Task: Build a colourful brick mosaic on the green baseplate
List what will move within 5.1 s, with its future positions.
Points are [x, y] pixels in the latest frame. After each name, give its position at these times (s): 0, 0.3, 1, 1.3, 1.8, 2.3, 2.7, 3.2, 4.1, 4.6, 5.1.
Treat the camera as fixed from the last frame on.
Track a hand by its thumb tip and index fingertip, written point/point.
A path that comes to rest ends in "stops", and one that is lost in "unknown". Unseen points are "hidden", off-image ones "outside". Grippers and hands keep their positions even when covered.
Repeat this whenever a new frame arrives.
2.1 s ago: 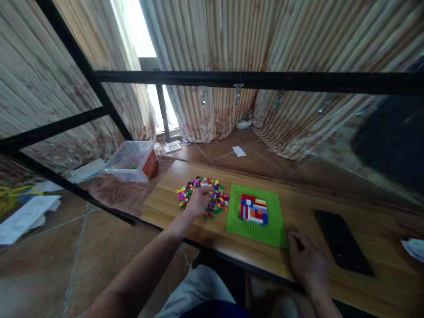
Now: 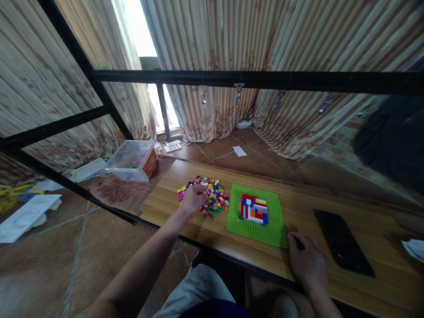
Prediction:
small blue brick: hidden hidden hidden hidden hidden hidden hidden [243, 197] [252, 201] [248, 200] [243, 200]
left hand: [207, 196]/[209, 190] [205, 195]/[210, 191] [211, 197]/[213, 198] [209, 193]/[212, 194] [205, 193]/[208, 198] [208, 194]/[208, 198] [206, 189]/[209, 191] [240, 201]/[246, 202] [252, 202]/[251, 207] [248, 202]/[247, 206] [242, 203]/[243, 195]

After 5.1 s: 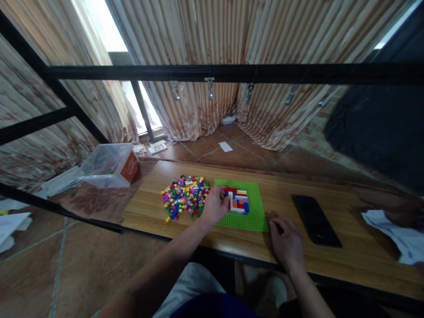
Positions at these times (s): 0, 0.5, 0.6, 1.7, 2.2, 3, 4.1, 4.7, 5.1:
small yellow brick: hidden hidden hidden hidden hidden hidden hidden [211, 204] [225, 198]
left hand: [226, 198]/[227, 190] [230, 193]/[228, 189] [230, 193]/[228, 189] [232, 194]/[233, 195] [236, 199]/[233, 195] [230, 201]/[227, 195] [173, 220]/[174, 213] [210, 207]/[213, 205] [225, 201]/[228, 199]

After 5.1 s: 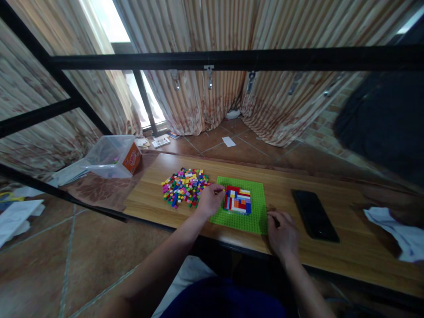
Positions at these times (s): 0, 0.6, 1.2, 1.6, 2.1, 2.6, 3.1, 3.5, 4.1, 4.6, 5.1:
small red brick: hidden hidden hidden hidden hidden hidden [192, 204] [199, 202] [225, 193] stops
left hand: [223, 193]/[226, 192] [228, 191]/[228, 192] [225, 185]/[225, 195] [227, 188]/[228, 193] [227, 188]/[231, 188] [201, 210]/[205, 209] [192, 209]/[192, 208] [199, 205]/[202, 206] [223, 195]/[227, 196] [226, 195]/[228, 193] [224, 195]/[228, 197]

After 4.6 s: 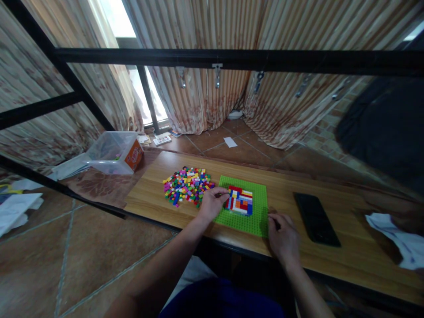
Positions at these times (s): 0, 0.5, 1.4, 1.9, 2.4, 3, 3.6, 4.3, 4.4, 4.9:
small green brick: hidden hidden hidden hidden hidden hidden hidden [200, 200] [206, 199] [255, 193]
left hand: [228, 195]/[230, 194] [226, 196]/[230, 197] [226, 191]/[228, 199] [230, 191]/[231, 193] [230, 190]/[231, 192] [167, 205]/[167, 201] [181, 207]/[179, 199] [171, 181]/[167, 175] [174, 178]/[171, 173] [181, 176]/[179, 173]
right hand: [270, 218]/[267, 217] [271, 218]/[267, 217] [270, 218]/[267, 217] [270, 218]/[267, 217] [270, 219]/[266, 217] [244, 223]/[241, 220] [221, 224]/[219, 221] [203, 201]/[199, 201] [208, 203]/[204, 201] [258, 195]/[255, 193]

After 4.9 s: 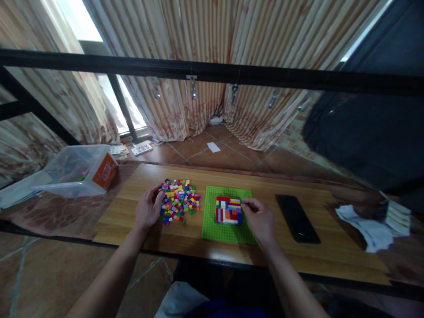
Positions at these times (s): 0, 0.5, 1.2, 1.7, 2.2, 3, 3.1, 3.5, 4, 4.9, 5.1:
small green brick: [241, 202] [231, 198] [234, 198] [229, 199] hidden hidden hidden hidden hidden hidden hidden
small black brick: hidden hidden hidden hidden hidden hidden hidden hidden hidden [180, 200] [184, 224]
left hand: [163, 193]/[161, 188] [160, 192]/[160, 189] [159, 192]/[160, 190] [159, 193]/[160, 190] [159, 193]/[157, 188] [164, 195]/[163, 187] [163, 195]/[163, 188] [158, 194]/[161, 190] [156, 193]/[160, 191] stops
right hand: [244, 204]/[241, 202] [234, 201]/[227, 198] [236, 196]/[232, 196] [232, 197]/[228, 200] [231, 198]/[230, 200] [185, 184]/[185, 184] [186, 185]/[185, 185] [189, 190]/[187, 188] [175, 183]/[174, 179] [177, 205]/[182, 199] [184, 226]/[187, 222]

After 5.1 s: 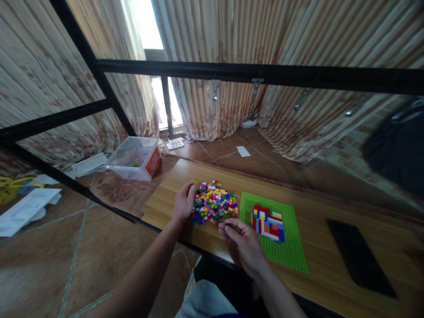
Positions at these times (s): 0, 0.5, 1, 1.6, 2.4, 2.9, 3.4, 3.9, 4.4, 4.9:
small black brick: [224, 224] [226, 227] [228, 211] [225, 204] [284, 224] [279, 215] [270, 212] [271, 210] [272, 209] hidden
right hand: [226, 227]/[225, 223] [227, 226]/[225, 224] [230, 213]/[229, 208] [228, 208]/[226, 202] [286, 226]/[285, 221] [284, 218]/[279, 214] [272, 215]/[270, 211] [271, 214]/[272, 207] [270, 213]/[271, 207] [279, 222]/[287, 212]

